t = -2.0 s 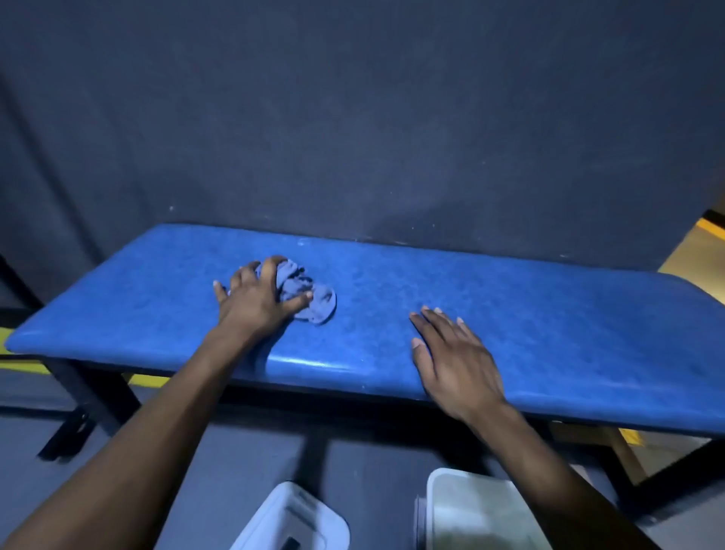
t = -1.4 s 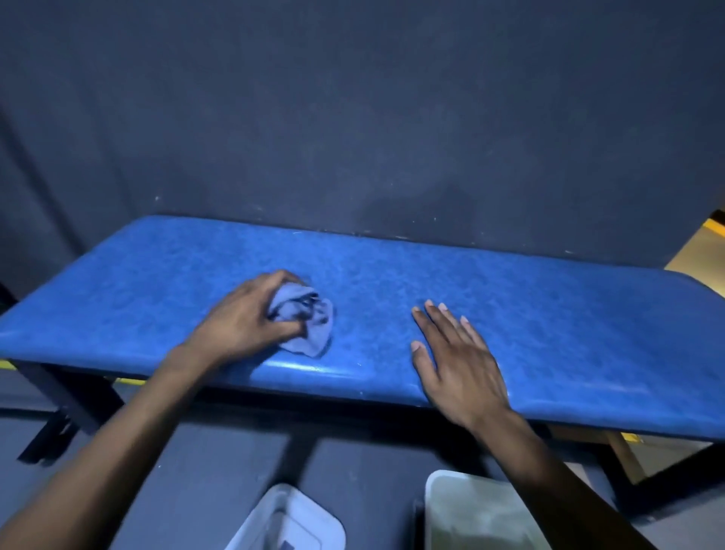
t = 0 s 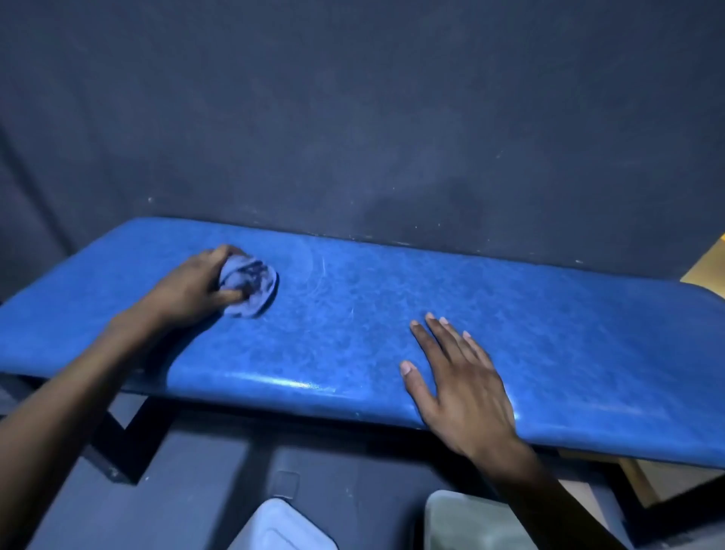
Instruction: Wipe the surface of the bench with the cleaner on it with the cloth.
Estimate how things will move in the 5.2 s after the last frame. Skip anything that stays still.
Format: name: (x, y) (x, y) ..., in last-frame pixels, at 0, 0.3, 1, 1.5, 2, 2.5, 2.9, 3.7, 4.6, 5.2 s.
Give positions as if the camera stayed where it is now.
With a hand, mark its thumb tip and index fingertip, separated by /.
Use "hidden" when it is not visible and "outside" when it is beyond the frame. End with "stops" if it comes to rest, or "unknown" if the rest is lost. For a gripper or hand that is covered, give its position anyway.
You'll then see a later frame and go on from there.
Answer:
light blue cloth: (247, 285) (355, 314) (319, 372) (360, 282) (331, 326) (472, 306) (420, 284) (470, 280) (437, 381) (403, 386)
left hand: (245, 294)/(250, 270) (353, 318)/(353, 291) (315, 373)/(339, 342) (360, 290)/(360, 268) (339, 328)/(338, 296) (482, 313)/(472, 294) (428, 291)/(412, 267) (475, 286)/(458, 265) (432, 383)/(450, 354) (399, 390)/(415, 359)
right hand: (409, 364)/(417, 326) (411, 363)/(419, 325) (410, 362)/(419, 326) (412, 363)/(421, 325) (456, 367)/(461, 317) (521, 379)/(523, 339) stops

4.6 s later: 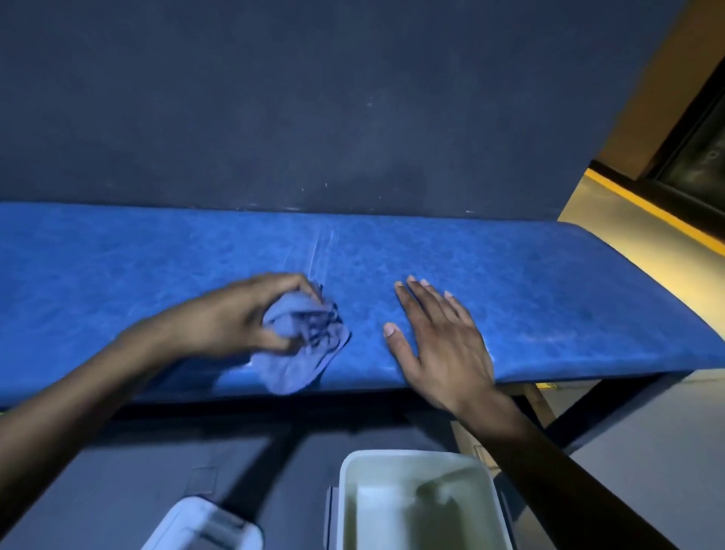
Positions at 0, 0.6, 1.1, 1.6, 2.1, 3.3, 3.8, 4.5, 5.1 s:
light blue cloth: (301, 339) (262, 350) (331, 232) (316, 232) (287, 338) (349, 235) (403, 287) (415, 278) (402, 317)
left hand: (296, 342)/(315, 309) (259, 355)/(276, 319) (336, 240)/(318, 224) (316, 238)/(306, 222) (277, 349)/(299, 312) (357, 232)/(331, 225) (398, 296)/(402, 268) (410, 285)/(415, 260) (392, 329)/(410, 296)
right hand: (392, 325)/(403, 287) (393, 324)/(403, 286) (394, 324)/(404, 287) (392, 324)/(402, 287) (393, 324)/(401, 285) (503, 315)/(505, 288) stops

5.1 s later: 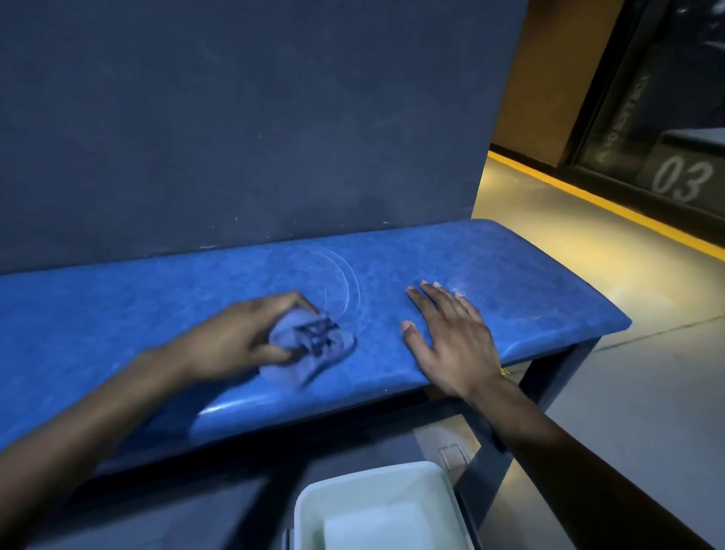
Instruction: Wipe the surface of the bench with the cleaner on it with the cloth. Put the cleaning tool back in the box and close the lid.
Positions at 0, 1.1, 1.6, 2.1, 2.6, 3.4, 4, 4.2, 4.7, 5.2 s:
light blue cloth: (307, 342) (312, 243) (290, 286) (328, 308) (308, 245) (240, 376) (364, 526) outside outside outside
pink spray bottle: hidden hidden hidden hidden hidden outside outside outside outside (393, 530)
left hand: (297, 357)/(312, 320) (315, 249)/(296, 240) (286, 298)/(281, 277) (325, 323)/(317, 298) (320, 251)/(298, 238) (243, 397)/(223, 352) (367, 549)/(356, 513) outside/(372, 543) outside/(327, 547) outside/(290, 537)
right hand: (408, 322)/(414, 290) (409, 321)/(414, 291) (408, 322)/(413, 291) (408, 322)/(413, 289) (409, 323)/(414, 291) (407, 322)/(418, 290) outside/(463, 545) outside outside (404, 506)/(415, 492)

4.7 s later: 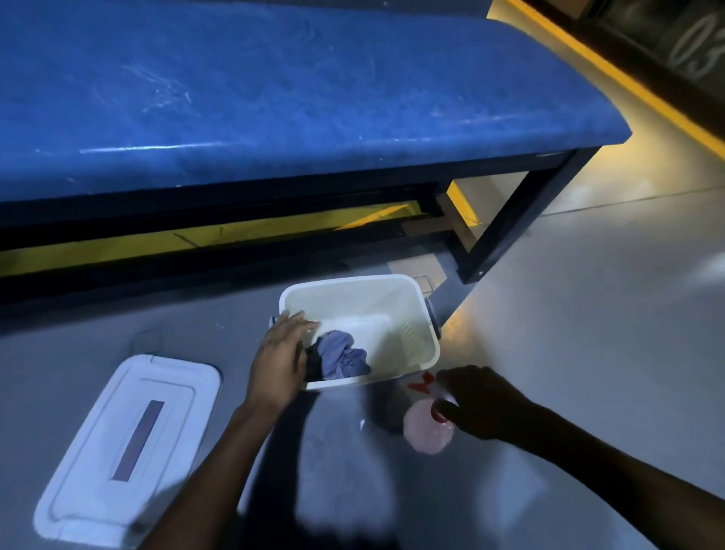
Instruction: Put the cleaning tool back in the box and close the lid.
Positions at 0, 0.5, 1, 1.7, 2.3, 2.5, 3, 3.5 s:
pink spray bottle: (428, 422) (375, 297) (346, 332) (380, 337) (380, 337) hidden hidden hidden
white plastic lid with grey handle: (131, 445) (131, 445) (131, 445) (136, 447) (182, 333) (300, 313) (355, 328) (355, 329)
left hand: (294, 349)/(312, 326) (286, 343)/(278, 320) (241, 356)/(237, 348) (70, 530)/(75, 534) (94, 379)/(101, 363) (212, 328)/(213, 311) (283, 323)/(282, 313) (287, 319)/(290, 312)
right hand: (432, 401)/(429, 386) (385, 286)/(395, 280) (333, 342)/(342, 320) (172, 378)/(196, 362) (259, 277)/(267, 262) (373, 281)/(380, 275) (420, 307)/(423, 306) (420, 311)/(425, 310)

